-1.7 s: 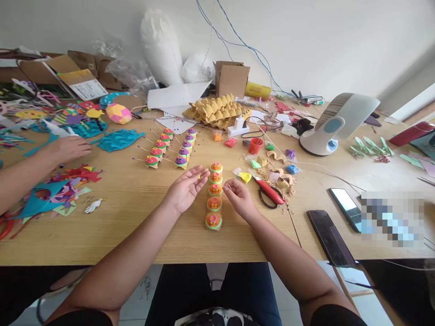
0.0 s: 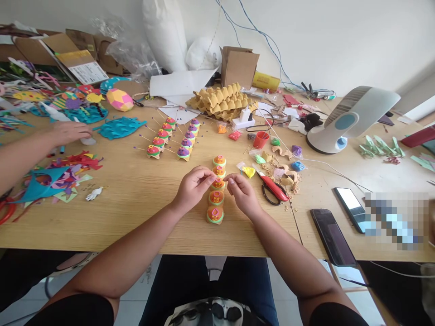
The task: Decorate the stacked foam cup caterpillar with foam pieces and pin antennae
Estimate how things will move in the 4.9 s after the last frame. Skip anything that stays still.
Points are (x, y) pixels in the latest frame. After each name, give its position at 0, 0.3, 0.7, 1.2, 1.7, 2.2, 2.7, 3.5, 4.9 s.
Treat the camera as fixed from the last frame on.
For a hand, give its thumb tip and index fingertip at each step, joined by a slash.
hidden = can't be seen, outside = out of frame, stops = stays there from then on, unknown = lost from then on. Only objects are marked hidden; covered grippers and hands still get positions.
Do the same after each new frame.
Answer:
toothpick with yellow tip: (222, 179) (230, 179) (220, 181) (221, 183) (221, 183) (222, 182) (221, 182) (221, 181) (202, 166)
left hand: (215, 176)/(215, 179) (213, 175)/(214, 181) (215, 175)/(214, 186) (220, 179)/(219, 183) (221, 182)/(220, 181) (213, 174)/(220, 178) (220, 182)/(220, 180) (218, 181)/(220, 177) (200, 163)/(198, 164)
right hand: (229, 178)/(225, 183) (232, 177)/(230, 181) (222, 184)/(221, 186) (221, 186)/(219, 187) (222, 184)/(220, 186) (223, 182)/(224, 187) (223, 182)/(223, 186) (223, 182)/(223, 186) (228, 180)/(228, 168)

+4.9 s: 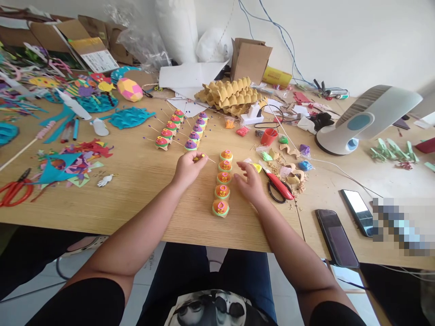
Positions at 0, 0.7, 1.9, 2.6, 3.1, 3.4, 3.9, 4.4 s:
toothpick with yellow tip: (210, 160) (211, 155) (217, 150) stops
small yellow clay piece: (200, 156) hidden (207, 150) (207, 151) (207, 152) hidden hidden hidden
left hand: (208, 157)/(206, 158) (207, 154)/(202, 157) (214, 149)/(213, 151) (216, 150)/(215, 152) stops
right hand: (235, 175)/(235, 164) (231, 148)/(234, 140) (229, 160)/(228, 150) stops

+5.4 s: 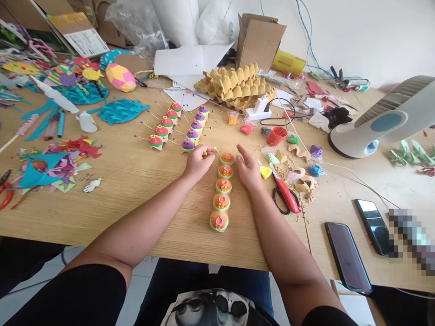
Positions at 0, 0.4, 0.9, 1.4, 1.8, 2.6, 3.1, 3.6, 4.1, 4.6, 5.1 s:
thin wooden toothpick: hidden hidden hidden (249, 168) (239, 179) (240, 176) (239, 177) (240, 180) (243, 185) (249, 196) (255, 186)
left hand: (213, 156)/(216, 152) (212, 156)/(210, 149) (213, 154)/(206, 150) (229, 174)/(232, 170) (236, 182)/(237, 178) (233, 178)/(236, 175) (235, 178)/(237, 176) (237, 180)/(237, 180) (238, 184)/(240, 183) (243, 193)/(245, 190) (244, 200)/(242, 200)
right hand: (235, 155)/(235, 145) (262, 144)/(258, 139) (256, 149)/(254, 152) (250, 172)/(249, 175) (241, 182)/(236, 182) (245, 181)/(242, 181) (243, 181)/(240, 182) (244, 182)/(241, 185) (247, 186)/(245, 192) (255, 195)/(253, 204) (259, 185)/(255, 192)

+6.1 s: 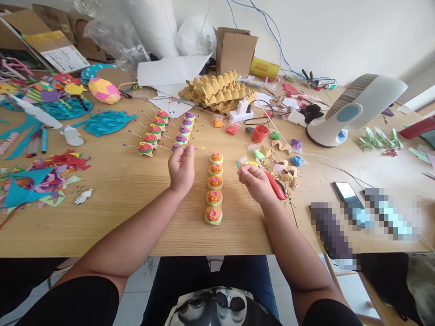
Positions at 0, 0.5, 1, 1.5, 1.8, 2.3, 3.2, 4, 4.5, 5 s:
thin wooden toothpick: (241, 167) (238, 164) (235, 157) (230, 157) (227, 159) (221, 162) (224, 159) (224, 161) (224, 161) (231, 157)
small yellow clay piece: hidden hidden hidden (213, 157) (215, 159) (217, 163) (215, 161) (215, 164) (211, 167) (210, 168)
left hand: (193, 148)/(197, 150) (205, 163)/(207, 155) (194, 149)/(195, 148) (216, 160)/(215, 154) (217, 162)/(216, 157) (221, 165)/(220, 162) (218, 163)/(217, 159) (222, 168)/(222, 161) (220, 167)/(219, 169) (219, 167)/(219, 170)
right hand: (242, 170)/(240, 175) (236, 162)/(239, 166) (237, 153)/(237, 155) (229, 156)/(229, 159) (226, 157)/(228, 159) (219, 162)/(219, 163) (225, 157)/(225, 162) (237, 152)/(228, 152) (232, 156)/(228, 154) (233, 153)/(231, 157)

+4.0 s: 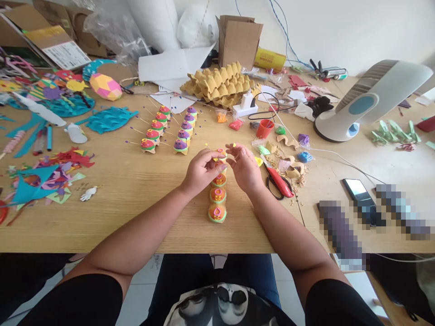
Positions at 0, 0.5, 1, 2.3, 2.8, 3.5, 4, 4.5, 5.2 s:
small yellow clay piece: (219, 160) (214, 163) (214, 164) (214, 168) (213, 167) hidden hidden hidden hidden
left hand: (226, 165)/(225, 158) (224, 163)/(223, 166) (223, 164)/(222, 167) (223, 170)/(222, 172) (224, 169)/(220, 174) (223, 169)/(219, 174) (224, 170)/(219, 176) stops
right hand: (242, 147)/(232, 148) (236, 152)/(232, 149) (238, 149)/(235, 153) (234, 155)/(228, 158) (238, 153)/(227, 150) (233, 158)/(230, 156) (236, 156)/(233, 159) (237, 155)/(230, 159) (237, 159)/(232, 159)

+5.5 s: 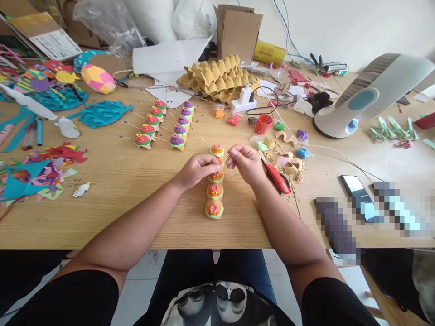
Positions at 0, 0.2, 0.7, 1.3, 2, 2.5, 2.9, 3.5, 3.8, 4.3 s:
thin wooden toothpick: (227, 158) (242, 147) (233, 153) (227, 154) (229, 155) (226, 156) (226, 155) (225, 160) (223, 161) (223, 163)
left hand: (220, 167)/(215, 173) (219, 165)/(214, 172) (219, 165)/(215, 172) (220, 166)/(216, 172) (221, 169)/(216, 174) (217, 167)/(212, 173) (216, 167)/(212, 172) (214, 166)/(209, 172) stops
right hand: (233, 148)/(232, 152) (246, 137)/(242, 144) (234, 146)/(237, 151) (232, 147)/(227, 157) (230, 148)/(228, 161) (229, 154)/(224, 155) (236, 148)/(225, 157) (232, 154)/(223, 149) (229, 157)/(224, 155) (229, 154)/(226, 157)

